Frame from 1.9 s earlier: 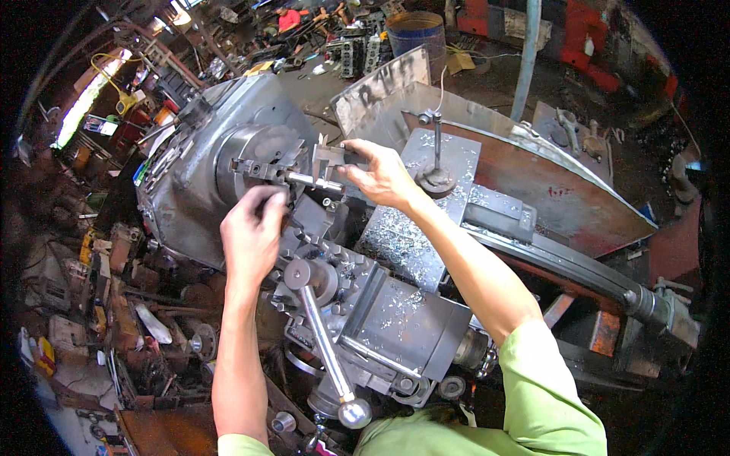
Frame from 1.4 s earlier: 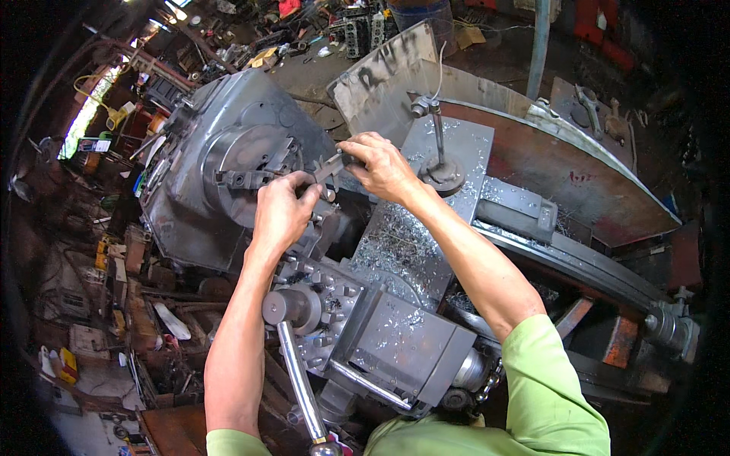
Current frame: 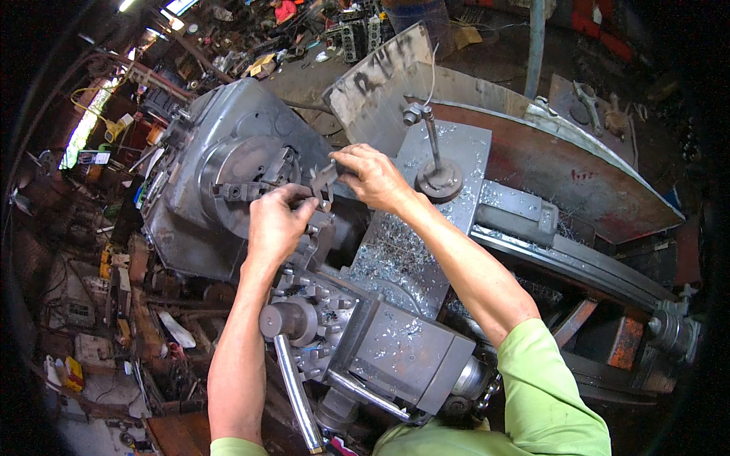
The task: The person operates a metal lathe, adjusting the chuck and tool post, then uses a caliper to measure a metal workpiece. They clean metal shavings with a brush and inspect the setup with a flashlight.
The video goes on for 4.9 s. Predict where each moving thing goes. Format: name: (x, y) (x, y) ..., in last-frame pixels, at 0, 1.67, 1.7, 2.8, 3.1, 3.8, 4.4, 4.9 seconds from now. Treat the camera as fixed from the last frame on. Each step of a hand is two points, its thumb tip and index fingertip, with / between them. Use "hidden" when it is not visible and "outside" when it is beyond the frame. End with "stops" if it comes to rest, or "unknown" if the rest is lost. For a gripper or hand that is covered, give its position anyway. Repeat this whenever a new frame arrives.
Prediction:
steel vernier caliper: (328, 176) (564, 294) (564, 293) (566, 290) (566, 289) (609, 282) (601, 329) (600, 330)
left hand: (312, 201)/(304, 195) (255, 248)/(267, 241) (255, 248)/(266, 241) (256, 243)/(265, 236) (255, 245)/(263, 236) (257, 253)/(265, 243) (308, 358)/(305, 353) (319, 394)/(316, 385)
right hand: (343, 177)/(334, 156) (561, 313)/(575, 295) (561, 312)/(575, 295) (563, 308)/(578, 290) (565, 308)/(578, 289) (600, 298)/(607, 294) (576, 382)/(592, 371) (498, 436)/(515, 427)

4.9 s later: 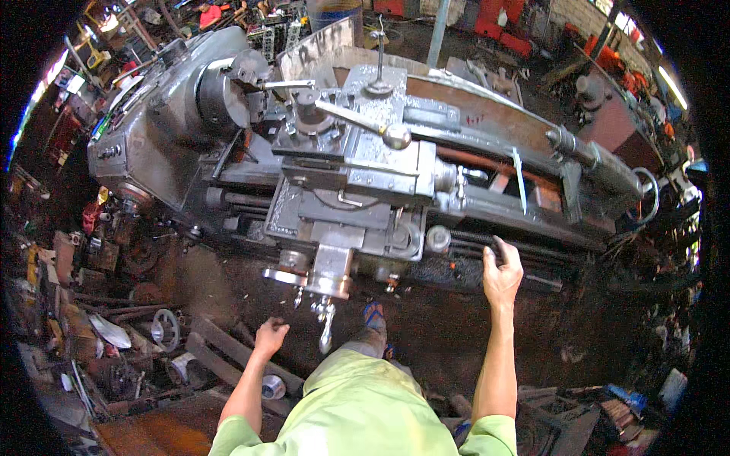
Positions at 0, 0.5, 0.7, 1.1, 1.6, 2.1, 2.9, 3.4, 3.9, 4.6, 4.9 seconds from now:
long steel wrench: (541, 280) (541, 280) (541, 280) (541, 280) (541, 280) (541, 280) (530, 297) (566, 295) (455, 263) (414, 224) (436, 225)
left hand: (287, 327)/(279, 322) (282, 285)/(281, 281) (290, 262)/(292, 259) (310, 199)/(311, 189) (319, 96)/(321, 86) (363, 94)/(357, 102) (238, 108)/(239, 113) (320, 94)/(330, 98) (362, 126)/(364, 101) (366, 107)/(358, 103) (363, 108)/(355, 100)
right hand: (488, 251)/(497, 239) (479, 303)/(488, 297) (438, 284)/(450, 280) (444, 298)/(453, 296) (475, 329)/(475, 332) (504, 333)/(504, 338) (524, 288)/(520, 289) (571, 289)/(569, 289) (472, 291)/(479, 278) (420, 227)/(416, 208) (426, 234)/(426, 218)

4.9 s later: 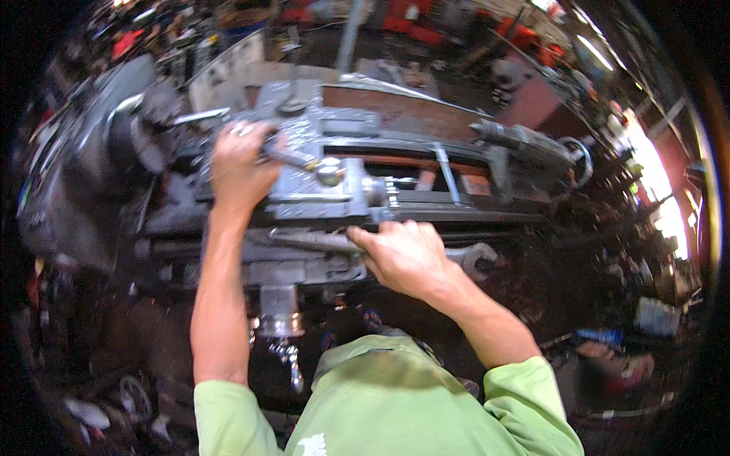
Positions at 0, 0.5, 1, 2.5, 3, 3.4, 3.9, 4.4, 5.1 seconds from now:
long steel wrench: (376, 245) (484, 227) (484, 175) (491, 183) stops
left hand: (283, 136)/(273, 129) (257, 136)/(255, 132) (266, 249)/(250, 243) (263, 238)/(258, 237) (268, 241)/(260, 236) (278, 244)/(260, 233) (231, 275)/(219, 266) (204, 125)/(197, 128) (196, 135)/(192, 137)
right hand: (369, 257)/(365, 240) (479, 242)/(485, 239) (482, 189)/(487, 186) (390, 213)/(375, 189) (393, 207)/(394, 189) (402, 214)/(403, 212) (391, 200)/(391, 179) (396, 210)/(384, 192) (390, 198)/(393, 184)

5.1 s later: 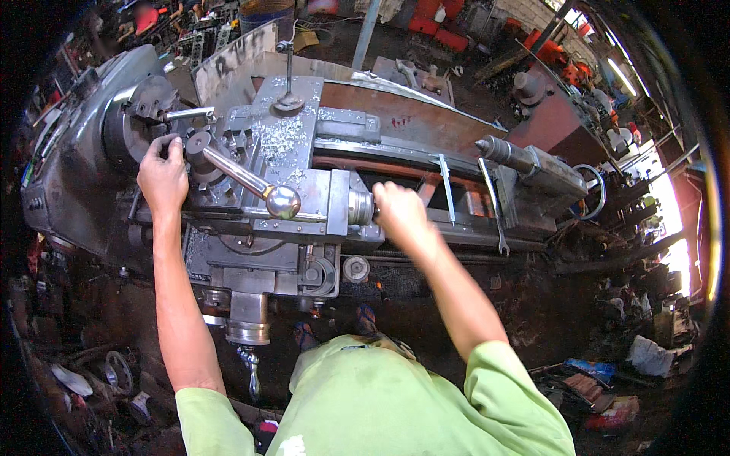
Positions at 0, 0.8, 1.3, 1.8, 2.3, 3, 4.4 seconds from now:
small chrome slide crank handle: (378, 207) (376, 209) (389, 209) (387, 209) (387, 209) (387, 204) (406, 211)
left hand: (175, 137)/(173, 137) (174, 137)/(172, 137) (173, 138)/(174, 138) (176, 137)/(177, 135) (185, 135)/(185, 136) (183, 138)/(185, 136) (290, 430)/(290, 435)
right hand: (377, 214)/(382, 199) (370, 232)/(374, 207) (386, 215)/(393, 187) (397, 220)/(406, 187) (405, 239)/(411, 216) (395, 220)/(388, 186) (404, 225)/(410, 212)

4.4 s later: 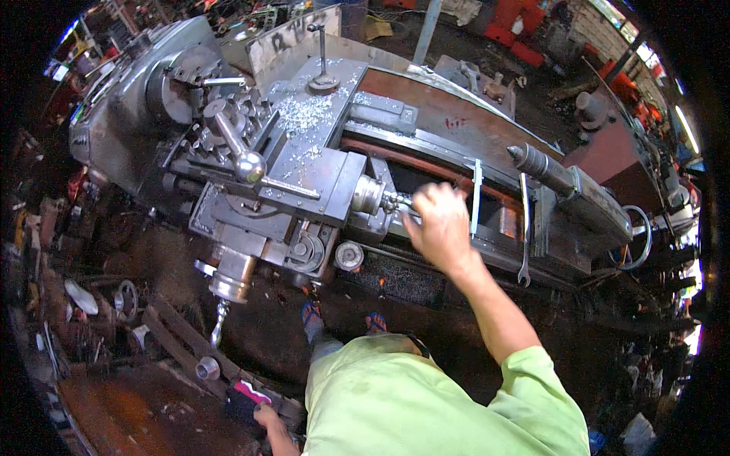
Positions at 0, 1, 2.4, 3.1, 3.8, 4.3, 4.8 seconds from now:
yellow-handled brush: hidden outside outside (246, 418) (217, 213) (212, 203) (209, 207)
small chrome slide crank handle: (397, 203) (426, 182) (456, 145) (429, 204) (418, 203) (422, 211) (416, 211)
left hand: (261, 398)/(261, 403) (295, 393)/(295, 393) outside outside (235, 212)/(231, 206) stops
right hand: (407, 222)/(416, 209) (437, 188)/(435, 179) (456, 155)/(463, 142) (434, 210)/(444, 198) (426, 200)/(427, 196) (429, 218)/(429, 204) (424, 220)/(424, 204)

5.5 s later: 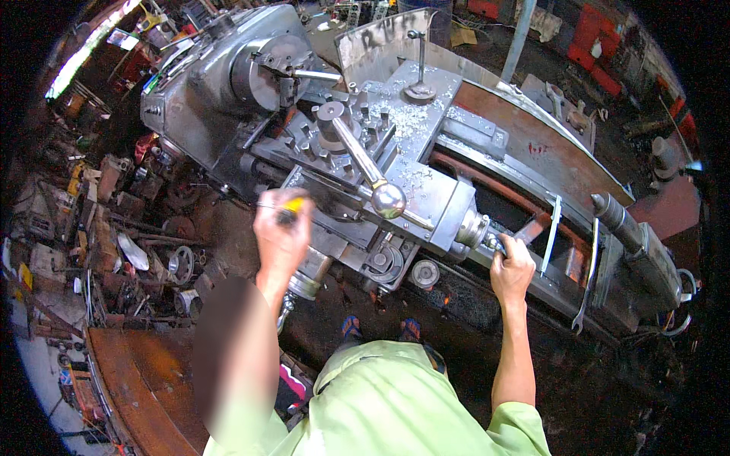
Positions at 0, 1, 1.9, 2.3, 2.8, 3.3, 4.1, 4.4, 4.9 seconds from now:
yellow-handled brush: (292, 209) (257, 202) (321, 222) (325, 212) (326, 216) (338, 238) (333, 219) (328, 213) (335, 229)
small chrome slide crank handle: (494, 243) hidden (458, 224) stops
left hand: (306, 203)/(301, 195) (269, 212)/(267, 205) (243, 262)/(242, 257) (242, 273)/(237, 271) (251, 271)/(252, 270) (247, 277)/(246, 276) (251, 273)/(251, 271) (250, 272)/(251, 270) (253, 260)/(254, 257)
right hand: (502, 251)/(502, 237) (362, 167)/(379, 151) (323, 228)/(334, 220) (331, 230)/(338, 222) (338, 227)/(344, 221) (332, 234)/(343, 224) (329, 231)/(337, 225) (327, 221)/(334, 215) (330, 221)/(336, 214)

